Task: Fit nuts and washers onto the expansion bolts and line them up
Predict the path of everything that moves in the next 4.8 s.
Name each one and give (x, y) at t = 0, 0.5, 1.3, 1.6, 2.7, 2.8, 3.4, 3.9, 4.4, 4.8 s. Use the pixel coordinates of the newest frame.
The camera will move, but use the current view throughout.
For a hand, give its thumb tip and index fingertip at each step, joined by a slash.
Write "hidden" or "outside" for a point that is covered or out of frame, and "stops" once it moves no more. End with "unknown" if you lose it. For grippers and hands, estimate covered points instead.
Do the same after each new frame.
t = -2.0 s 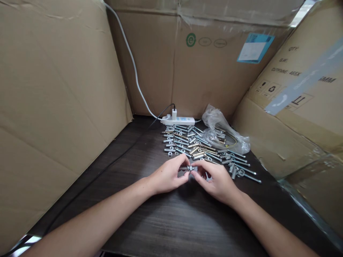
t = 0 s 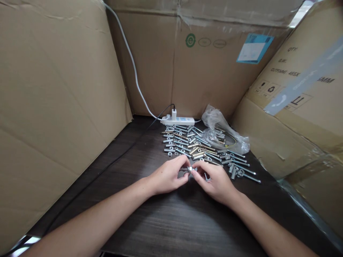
silver expansion bolt: (186, 169) (186, 169) (187, 169) (187, 170) (188, 171) (188, 171) (195, 166) (199, 162) (205, 154) (230, 140)
silver hex nut: (191, 169) (191, 169) (191, 169) (192, 170) (192, 170) (192, 171) (201, 161) (202, 162) (204, 154) (226, 140)
left hand: (189, 174)/(191, 171) (189, 174)/(191, 170) (189, 175)/(190, 171) (189, 176)/(190, 172) (189, 177)/(191, 172) (189, 175)/(191, 170) (188, 175)/(188, 176) (192, 175)/(192, 174) (184, 169)/(186, 173) (180, 164)/(182, 168)
right hand: (193, 173)/(192, 173) (194, 175)/(191, 170) (193, 172)/(192, 175) (193, 174)/(191, 173) (192, 175)/(190, 173) (193, 175)/(192, 173) (201, 167)/(200, 166) (198, 169)/(196, 169) (206, 159)/(203, 155) (232, 145)/(229, 141)

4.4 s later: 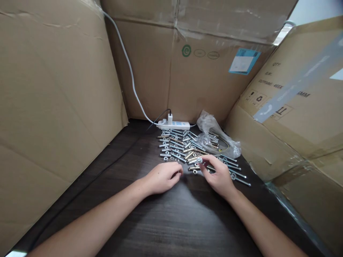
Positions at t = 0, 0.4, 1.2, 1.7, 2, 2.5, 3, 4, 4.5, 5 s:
silver expansion bolt: (200, 161) (223, 146) (214, 137) (214, 136) (214, 136) (214, 136) (214, 136) (214, 136) hidden hidden
silver hex nut: (199, 160) (220, 145) hidden hidden hidden hidden hidden hidden hidden hidden
silver bolt sleeve: (163, 155) (163, 155) hidden hidden hidden hidden hidden (172, 154) (175, 155) hidden
left hand: (180, 174)/(182, 178) (176, 170)/(178, 173) (173, 168)/(174, 171) (166, 158)/(168, 160) (160, 156)/(165, 155) (160, 157)/(164, 155) (162, 156)/(165, 154) (171, 159)/(174, 157) (173, 157)/(175, 155) (164, 146)/(165, 147)
right hand: (201, 164)/(198, 161) (226, 150)/(223, 146) (218, 138)/(215, 137) (220, 141)/(216, 139) (195, 158)/(191, 158) (188, 162)/(185, 162) (183, 161)/(183, 162) (186, 157)/(181, 152) (184, 158)/(179, 153) (181, 162)/(178, 160)

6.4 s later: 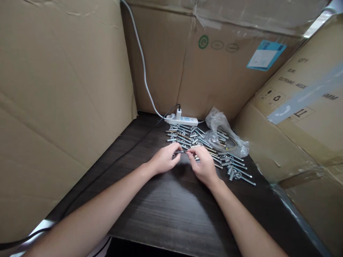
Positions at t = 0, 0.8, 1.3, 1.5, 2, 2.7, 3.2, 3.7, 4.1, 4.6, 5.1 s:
silver hex nut: hidden hidden hidden hidden hidden (173, 151) (182, 152) (182, 146) (182, 150) (184, 152) (185, 152)
left hand: (180, 155)/(182, 154) (181, 150)/(182, 149) (176, 147)/(178, 147) (176, 150)/(179, 149) (181, 156)/(183, 155) (174, 155)/(176, 151) (183, 155)/(185, 152) (183, 156)/(186, 147) (182, 151)/(184, 153) (183, 153)/(185, 153) (183, 155)/(185, 153)
right hand: (189, 154)/(187, 155) (185, 156)/(182, 155) (180, 157)/(179, 158) (183, 154)/(181, 154) (187, 153)/(182, 153) (186, 156)/(183, 157) (186, 154)/(182, 153) (187, 153)/(186, 152) (185, 157)/(185, 151) (184, 156)/(185, 153) (189, 153)/(187, 153)

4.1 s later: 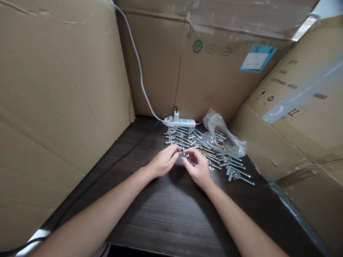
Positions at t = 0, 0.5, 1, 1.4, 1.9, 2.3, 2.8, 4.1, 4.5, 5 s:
right hand: (183, 159)/(183, 153) (183, 158)/(183, 155) (188, 156)/(185, 155) (186, 156)/(184, 160) (186, 159)/(183, 154) (184, 159)/(182, 153) (184, 157)/(183, 159) (185, 158)/(182, 155) (186, 157)/(185, 157) (187, 156)/(185, 163)

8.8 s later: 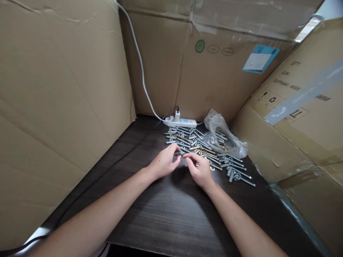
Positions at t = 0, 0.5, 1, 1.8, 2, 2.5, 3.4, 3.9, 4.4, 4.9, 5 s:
silver expansion bolt: (180, 154) (180, 154) (180, 154) (180, 155) (180, 155) (181, 155) (186, 154) (185, 152) (227, 135) (219, 137) (220, 139)
silver hex nut: (183, 154) (184, 154) (183, 154) (183, 154) (183, 155) (183, 154) (190, 154) hidden hidden hidden hidden
left hand: (180, 158)/(181, 154) (181, 158)/(183, 155) (180, 157)/(182, 154) (182, 158)/(182, 154) (181, 159)/(183, 156) (181, 159)/(181, 155) (183, 158)/(184, 157) (184, 159)/(183, 161) (179, 156)/(181, 158) (176, 154)/(180, 156) (176, 154)/(179, 156)
right hand: (187, 159)/(182, 158) (187, 159)/(182, 154) (186, 159)/(181, 158) (186, 157)/(184, 160) (186, 159)/(182, 158) (185, 159)/(181, 153) (191, 153)/(191, 159) (184, 157)/(183, 156) (227, 138)/(225, 137) (221, 138)/(218, 137) (223, 138)/(220, 137)

